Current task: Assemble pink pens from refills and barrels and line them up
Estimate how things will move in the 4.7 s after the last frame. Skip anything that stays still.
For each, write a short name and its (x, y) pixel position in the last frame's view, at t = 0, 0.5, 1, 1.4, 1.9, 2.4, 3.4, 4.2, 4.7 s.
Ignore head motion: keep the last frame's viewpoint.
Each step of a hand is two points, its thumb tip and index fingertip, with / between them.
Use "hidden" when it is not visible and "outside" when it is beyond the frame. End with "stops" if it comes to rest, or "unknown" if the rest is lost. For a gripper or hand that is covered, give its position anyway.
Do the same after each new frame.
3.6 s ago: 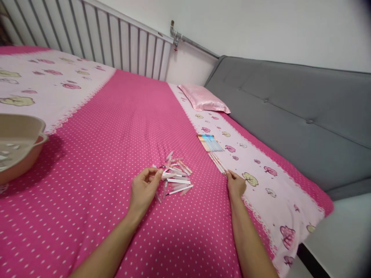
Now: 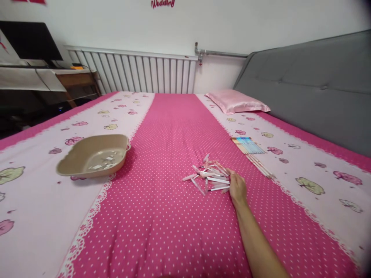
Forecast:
right hand: (233, 172)/(225, 169) (233, 172)/(224, 170) (230, 170)/(223, 166) (228, 169)/(222, 164) (228, 168)/(221, 165) (226, 170)/(220, 165) (231, 170)/(222, 167) (234, 170)/(225, 169) (234, 170)/(225, 169)

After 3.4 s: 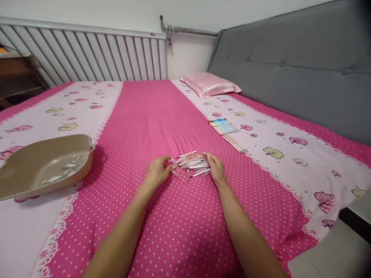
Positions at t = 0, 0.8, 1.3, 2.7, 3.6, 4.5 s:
left hand: (169, 165)/(171, 159) (171, 171)/(172, 171) (168, 168)/(170, 171) (180, 172)/(187, 169) (176, 165)/(177, 164) (173, 162)/(177, 157)

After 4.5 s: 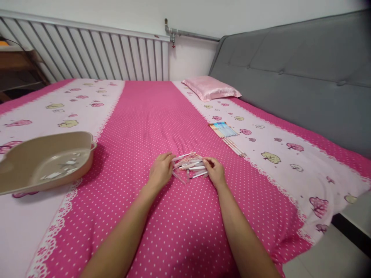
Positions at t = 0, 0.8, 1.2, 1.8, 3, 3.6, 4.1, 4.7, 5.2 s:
white pen refill with translucent grip: hidden hidden hidden hidden hidden (188, 164) (190, 162) (161, 146) (156, 146)
left hand: (173, 163)/(177, 158) (171, 164)/(175, 164) (172, 159)/(174, 156) (175, 160)/(180, 158) (181, 164)/(185, 162) (184, 167)/(187, 165) (185, 167)/(188, 166) (167, 152)/(167, 152) (163, 151)/(163, 151)
right hand: (205, 160)/(202, 159) (196, 170)/(193, 167) (195, 168)/(191, 167) (199, 162)/(195, 159) (197, 163)/(193, 161) (197, 165)/(192, 160) (204, 165)/(201, 153) (215, 165)/(214, 156) (193, 166)/(192, 162)

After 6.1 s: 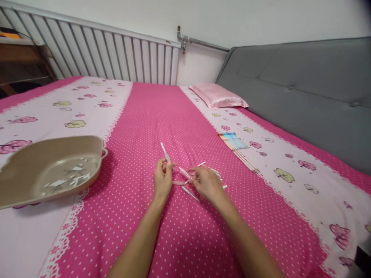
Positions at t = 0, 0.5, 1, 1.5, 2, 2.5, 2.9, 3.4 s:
white pen refill with translucent grip: (166, 154) (182, 162) (188, 166) stops
translucent pink pen barrel: (181, 183) (199, 130) (201, 136) (202, 139) (202, 140) (197, 142) (195, 145) (194, 145)
left hand: (172, 162)/(172, 161) (184, 168)/(185, 167) (187, 172)/(189, 172) stops
right hand: (192, 179)/(188, 172) (193, 137)/(193, 133) (197, 140)/(195, 136) (197, 143)/(196, 139) (197, 144)/(195, 140) (193, 149)/(191, 146) (190, 151)/(189, 148) (190, 151)/(189, 150)

